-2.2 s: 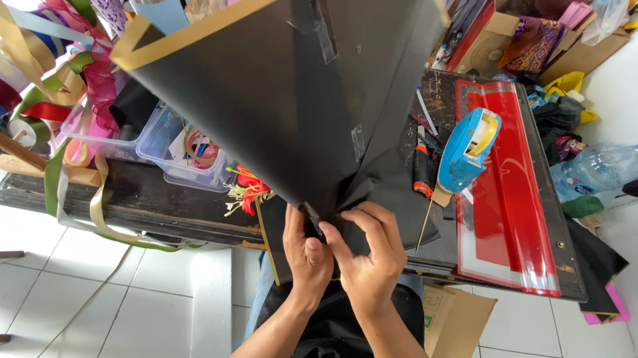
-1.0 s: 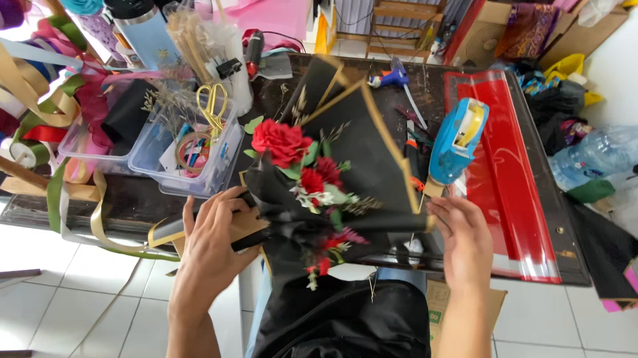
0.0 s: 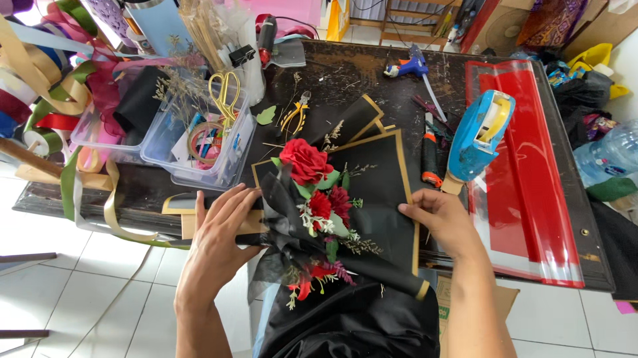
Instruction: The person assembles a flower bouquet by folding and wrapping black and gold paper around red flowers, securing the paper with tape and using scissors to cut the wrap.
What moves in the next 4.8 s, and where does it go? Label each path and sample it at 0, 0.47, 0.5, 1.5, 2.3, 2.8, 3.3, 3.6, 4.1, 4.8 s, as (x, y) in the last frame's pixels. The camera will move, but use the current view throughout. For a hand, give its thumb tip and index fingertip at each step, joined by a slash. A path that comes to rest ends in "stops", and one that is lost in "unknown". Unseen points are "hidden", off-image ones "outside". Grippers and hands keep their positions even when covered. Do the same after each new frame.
red flower bouquet in black and gold wrap: (311, 211) (316, 217) (316, 217) (320, 219) (309, 231) (308, 234) (311, 227) (313, 221) (316, 214) (313, 237)
left hand: (264, 251)/(260, 194) (272, 252)/(270, 196) (271, 252)/(269, 196) (274, 258)/(273, 201) (266, 273)/(257, 218) (267, 272)/(256, 218) (267, 266)/(261, 211) (269, 259)/(262, 206) (273, 254)/(268, 198) (270, 271)/(267, 216)
right hand: (399, 207)/(406, 213) (402, 197)/(406, 188) (407, 195)/(413, 188) (393, 208)/(391, 184) (390, 211)/(391, 189) (388, 213)/(385, 186) (387, 212)/(388, 214) (394, 192)/(388, 193) (381, 196)/(383, 194) (416, 164)/(424, 157)

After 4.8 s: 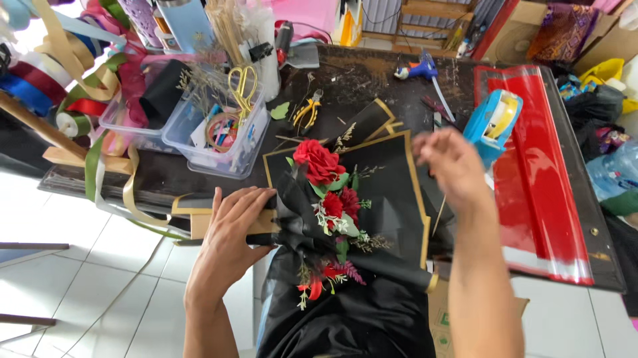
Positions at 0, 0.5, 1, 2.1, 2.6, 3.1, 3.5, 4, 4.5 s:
red flower bouquet in black and gold wrap: (319, 217) (330, 239) (307, 196) (325, 153) (325, 100) (326, 103) stops
black paper sheet with gold border: hidden (295, 171) (295, 171) (295, 171) (366, 188) (358, 182) (360, 183) (368, 180) (404, 200)
left hand: (277, 250)/(276, 195) (284, 260)/(294, 210) (265, 243)/(248, 190) (301, 204)/(266, 156) (332, 141)/(292, 112) (324, 153)/(287, 112) (319, 189)/(311, 170) (338, 217)/(326, 191) (354, 215)/(354, 187)
right hand: (421, 153)/(429, 146) (408, 126)/(408, 124) (413, 158)/(408, 147) (435, 179)/(438, 179) (394, 198)/(419, 182) (395, 201)/(416, 184) (421, 192)/(418, 190) (425, 201)/(424, 200) (458, 216)/(495, 214)

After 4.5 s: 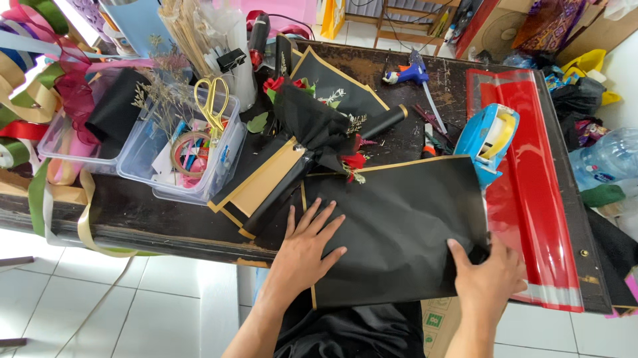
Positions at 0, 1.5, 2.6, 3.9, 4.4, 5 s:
black paper sheet with gold border: (397, 231) (446, 225) (410, 227) (417, 233) (420, 231) (405, 233)
left hand: (344, 249)/(343, 217) (419, 258)/(399, 205) (365, 230)/(360, 203) (409, 231)/(403, 205) (388, 214)/(392, 204) (376, 207)/(382, 202)
right hand: (452, 241)/(489, 238) (543, 249)/(553, 256) (412, 293)/(400, 266) (440, 229)/(457, 222) (458, 241)/(459, 229) (436, 241)/(442, 229)

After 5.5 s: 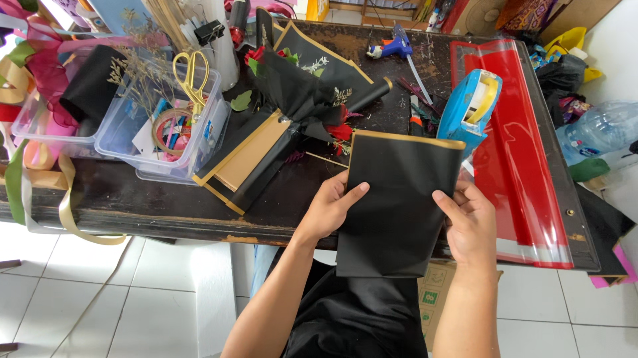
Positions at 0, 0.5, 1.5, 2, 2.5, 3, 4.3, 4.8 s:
black paper sheet with gold border: (396, 204) (399, 212) (214, 237) (152, 242) (218, 208) (343, 158) (314, 148) (292, 147)
gold-handled scissors: (194, 92) (194, 92) (194, 92) (198, 88) (271, 95) (403, 246) (441, 277) (386, 310)
left hand: (371, 180)/(378, 179) (370, 181)/(379, 189) (159, 260)/(168, 281) (117, 271)/(141, 261) (185, 224)/(191, 241) (309, 182)/(318, 171) (282, 162)/(288, 153) (265, 162)/(276, 155)
right hand: (437, 192)/(441, 182) (449, 175)/(452, 169) (243, 130)/(244, 136) (217, 69)/(194, 71) (313, 86)/(320, 85) (398, 242)/(411, 239) (444, 342)/(431, 331) outside

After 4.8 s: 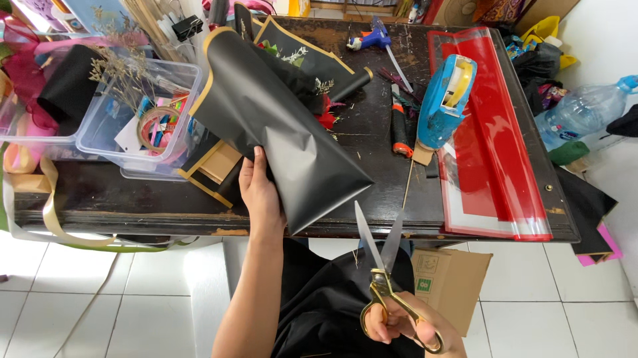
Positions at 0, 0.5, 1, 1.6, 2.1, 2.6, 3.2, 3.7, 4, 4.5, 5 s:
black paper sheet with gold border: (282, 134) (281, 136) (282, 137) (279, 136) (299, 142) (303, 152) (330, 164) (358, 182) (368, 190) (380, 208) (363, 210)
gold-handled scissors: (381, 278) (376, 277) (379, 280) (376, 278) (405, 266) (413, 270) (418, 277) (429, 278) (435, 289) (447, 263) (482, 175)
left hand: (256, 149)/(267, 143) (256, 152)/(266, 145) (254, 153)/(264, 143) (253, 153)/(264, 144) (262, 165)/(268, 191) (263, 175)/(276, 188) (286, 180)/(285, 205) (307, 187)/(294, 215) (317, 191)/(311, 215) (331, 203)/(322, 227) (318, 201)/(325, 210)
right hand: (429, 327)/(391, 337) (425, 325)/(387, 337) (430, 329)/(390, 340) (426, 322)/(389, 337) (469, 313)/(410, 327) (481, 311)/(421, 332) (485, 315)/(425, 340) (480, 304)/(427, 327) (470, 299)/(431, 316) (475, 276)/(443, 288) (461, 197)/(458, 210)

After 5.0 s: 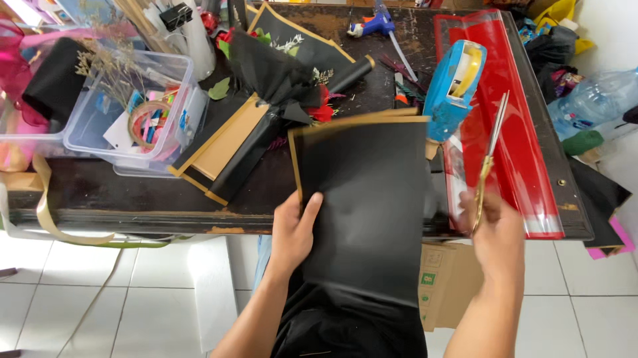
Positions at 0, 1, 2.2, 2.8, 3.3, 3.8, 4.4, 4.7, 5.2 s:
black paper sheet with gold border: (359, 207) (362, 182) (362, 225) (376, 172) (344, 168) (339, 171) (362, 144) (372, 161) (375, 155)
black paper sheet with gold border: hidden (423, 183) (481, 125) stops
gold-handled scissors: (485, 169) (496, 127) stops
left hand: (312, 198)/(320, 207) (341, 180)/(338, 190) (336, 225)/(316, 226) (313, 166)/(310, 164) (333, 172)/(337, 146) (311, 165)/(314, 156) (405, 234)/(396, 148) (365, 198)/(374, 182) (369, 186)/(371, 159)
right hand: (462, 192)/(459, 206) (455, 177)/(479, 159) (402, 215)/(377, 187) (435, 165)/(446, 165) (344, 185)/(347, 183) (342, 210)/(371, 153) (393, 192)/(392, 162) (418, 182)/(423, 176) (417, 190)/(431, 186)

